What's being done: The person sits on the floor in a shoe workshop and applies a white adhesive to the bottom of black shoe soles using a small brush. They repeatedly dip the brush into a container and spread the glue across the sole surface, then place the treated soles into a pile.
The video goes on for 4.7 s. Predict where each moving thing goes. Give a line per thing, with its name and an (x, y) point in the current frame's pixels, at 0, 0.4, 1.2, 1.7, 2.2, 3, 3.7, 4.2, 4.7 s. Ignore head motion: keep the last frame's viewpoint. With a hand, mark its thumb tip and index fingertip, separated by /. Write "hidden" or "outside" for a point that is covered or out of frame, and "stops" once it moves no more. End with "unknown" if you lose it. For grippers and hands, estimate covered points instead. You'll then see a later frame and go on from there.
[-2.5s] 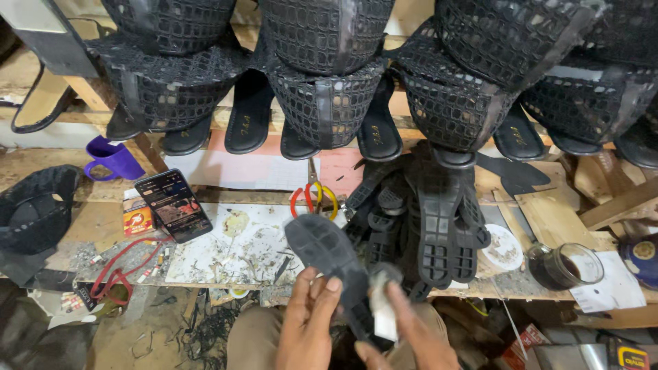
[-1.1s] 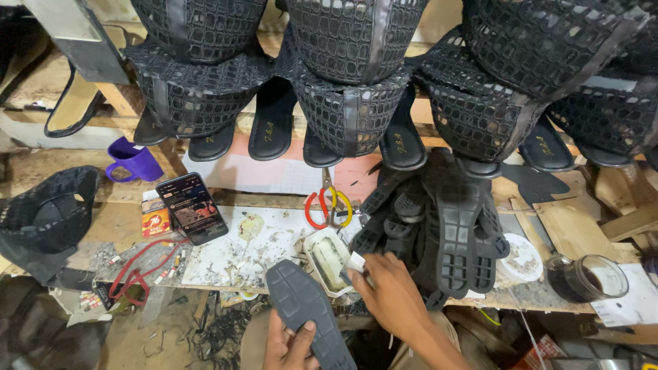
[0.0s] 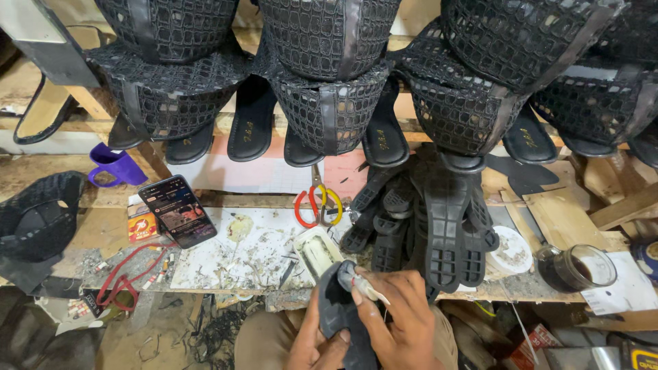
black rubber sole with grid pattern: (343, 321) (342, 325) (322, 322) (315, 302) (320, 295) (261, 277) (258, 280) (260, 283) (223, 281)
small glue brush with white handle and grey tip: (362, 285) (352, 292) (352, 310) (376, 302) (347, 284) (369, 319) (347, 350) (358, 304) (322, 351)
left hand: (343, 332)/(326, 280) (340, 338)/(322, 287) (324, 333)/(306, 280) (311, 299)/(293, 267) (325, 312)/(310, 273) (282, 289)/(249, 255) (290, 292)/(249, 257) (298, 297)/(251, 260) (282, 301)/(225, 263)
right hand: (360, 299)/(365, 274) (356, 308)/(355, 281) (359, 326)/(350, 298) (380, 309)/(378, 293) (355, 305)/(347, 281) (370, 335)/(366, 312) (354, 354)/(352, 326) (364, 328)/(362, 302) (332, 357)/(330, 331)

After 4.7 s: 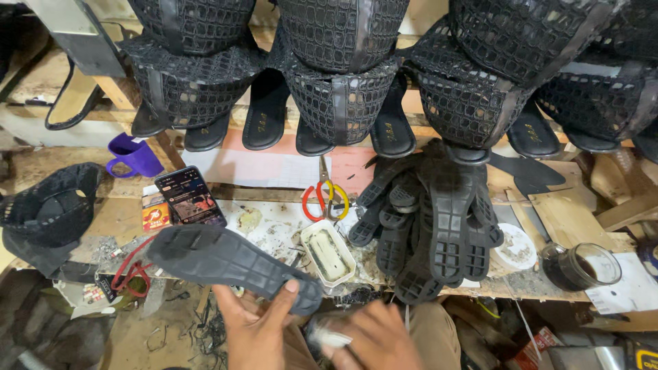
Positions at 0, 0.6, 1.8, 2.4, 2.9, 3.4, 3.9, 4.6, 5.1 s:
black rubber sole with grid pattern: (234, 267) (226, 276) (313, 308) (327, 310) (326, 312) (321, 306) (319, 302) (315, 293) (279, 277)
small glue brush with white handle and grey tip: (328, 337) (335, 253) (347, 257) (337, 278) (342, 277) (354, 278) (346, 277) (342, 293) (359, 307)
left hand: (290, 288)/(236, 250) (244, 295)/(196, 246) (314, 308)/(306, 278) (324, 319)/(307, 273) (324, 321)/(309, 274) (314, 304)/(305, 277) (317, 311)/(305, 276) (309, 300)/(281, 267) (285, 286)/(253, 255)
right hand: (337, 343)/(336, 318) (335, 262)/(338, 252) (346, 267)/(352, 260) (341, 293)/(336, 270) (344, 294)/(344, 273) (353, 288)/(349, 279) (347, 295)/(341, 277) (354, 303)/(341, 283) (367, 318)/(360, 296)

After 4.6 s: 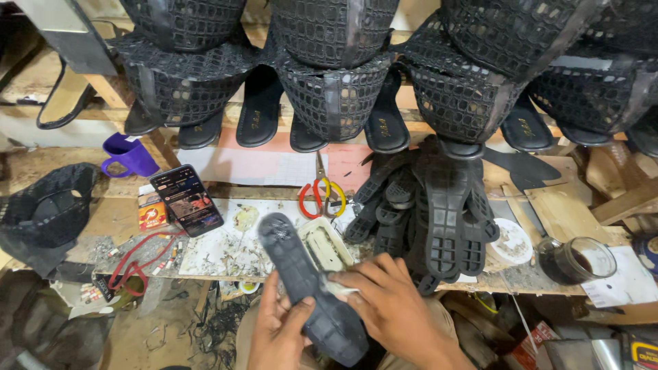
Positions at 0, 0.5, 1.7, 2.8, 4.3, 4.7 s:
black rubber sole with grid pattern: (311, 290) (275, 275) (290, 275) (287, 276) (347, 295) (349, 306)
small glue brush with white handle and grey tip: (337, 289) (354, 303) (353, 299) (360, 330) (372, 269) (349, 295)
left hand: (306, 297)/(278, 264) (281, 283)/(249, 252) (263, 279)/(289, 252) (250, 280)/(272, 246) (346, 322)/(339, 287) (343, 325)/(337, 294)
right hand: (350, 299)/(337, 279) (363, 314)/(356, 292) (359, 317)/(349, 295) (366, 339)/(368, 313) (371, 285)/(372, 264) (364, 299)/(360, 276)

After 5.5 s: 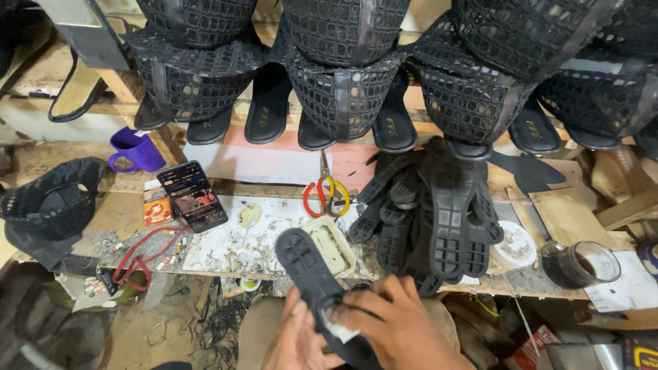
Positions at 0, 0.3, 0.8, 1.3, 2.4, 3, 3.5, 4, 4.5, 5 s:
black rubber sole with grid pattern: (324, 298) (269, 277) (332, 315) (335, 304) outside (174, 338) stops
black rubber sole with grid pattern: (449, 211) (449, 211) (449, 211) (449, 211) (449, 211) (452, 202) (399, 261) (286, 316) (301, 320) (314, 310)
small glue brush with white handle and grey tip: (337, 323) (373, 308) (374, 299) (347, 280) (368, 312) (444, 223) (437, 287) (353, 252) (338, 239) (349, 241)
left hand: (300, 306)/(310, 274) (282, 293)/(267, 269) (333, 320)/(326, 299) (320, 315)/(320, 283) outside/(109, 369) (182, 319)/(173, 313) (356, 290)/(366, 276) (280, 318)/(272, 293) (301, 323)/(288, 293) (313, 312)/(302, 277)
right hand: (366, 331)/(337, 315) (387, 326)/(375, 302) (376, 309)/(374, 284) (360, 297)/(347, 274) (379, 325)/(370, 305) (419, 263)/(457, 220) (407, 320)/(459, 271) (354, 264)/(357, 246) (338, 252)/(341, 241) (347, 254)/(351, 242)

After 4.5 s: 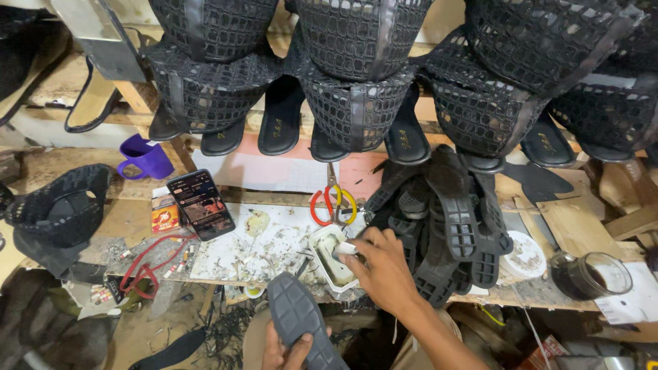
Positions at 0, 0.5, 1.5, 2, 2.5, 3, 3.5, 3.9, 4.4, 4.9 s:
black rubber sole with grid pattern: (306, 331) (319, 322) (349, 321) (348, 325) (346, 325) (336, 318) (332, 313) (330, 290) (312, 290) (317, 283)
small glue brush with white handle and grey tip: (344, 250) (356, 253) (365, 274) (350, 289) (350, 297) (351, 310) (370, 302) (387, 280) (365, 311) (372, 283)
left hand: (307, 334)/(293, 303) (319, 324)/(307, 287) (344, 326)/(326, 275) (346, 329)/(328, 279) (348, 334)/(330, 280) (336, 330)/(320, 279) (327, 318)/(314, 276) (343, 305)/(330, 272) (318, 300)/(312, 279) (330, 303)/(319, 275)
right hand: (344, 263)/(347, 252) (354, 265)/(358, 253) (361, 287)/(364, 265) (362, 298)/(357, 273) (366, 308)/(354, 277) (366, 316)/(353, 289) (373, 316)/(365, 294) (382, 288)/(383, 273) (372, 317)/(362, 295) (371, 293)/(367, 277)

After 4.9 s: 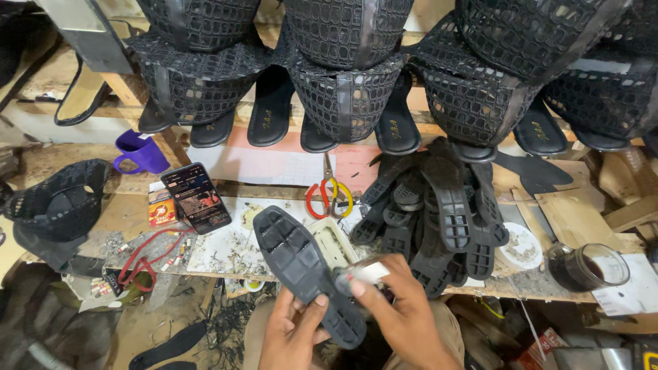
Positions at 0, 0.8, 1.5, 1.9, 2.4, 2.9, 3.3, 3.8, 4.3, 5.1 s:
black rubber sole with grid pattern: (308, 275) (272, 267) (301, 272) (262, 266) (248, 270) (317, 290) (285, 286) (334, 318) (334, 310) (319, 313)
small glue brush with white handle and grey tip: (362, 275) (369, 301) (349, 295) (348, 326) (340, 332) (412, 278) (394, 270) (371, 271) (356, 256) (344, 246)
left hand: (321, 296)/(312, 267) (294, 283)/(286, 261) (327, 300)/(306, 264) (305, 287)/(271, 261) (301, 290)/(265, 265) (310, 320)/(275, 254) (301, 294)/(261, 261) (334, 299)/(320, 274) (321, 307)/(317, 282) (323, 324)/(305, 285)
right hand: (361, 285)/(357, 269) (380, 318)/(360, 293) (365, 312)/(350, 284) (355, 334)/(352, 305) (349, 336)/(348, 308) (403, 290)/(406, 272) (387, 283)/(391, 264) (377, 289)/(372, 260) (349, 300)/(361, 250) (347, 256)/(352, 248)

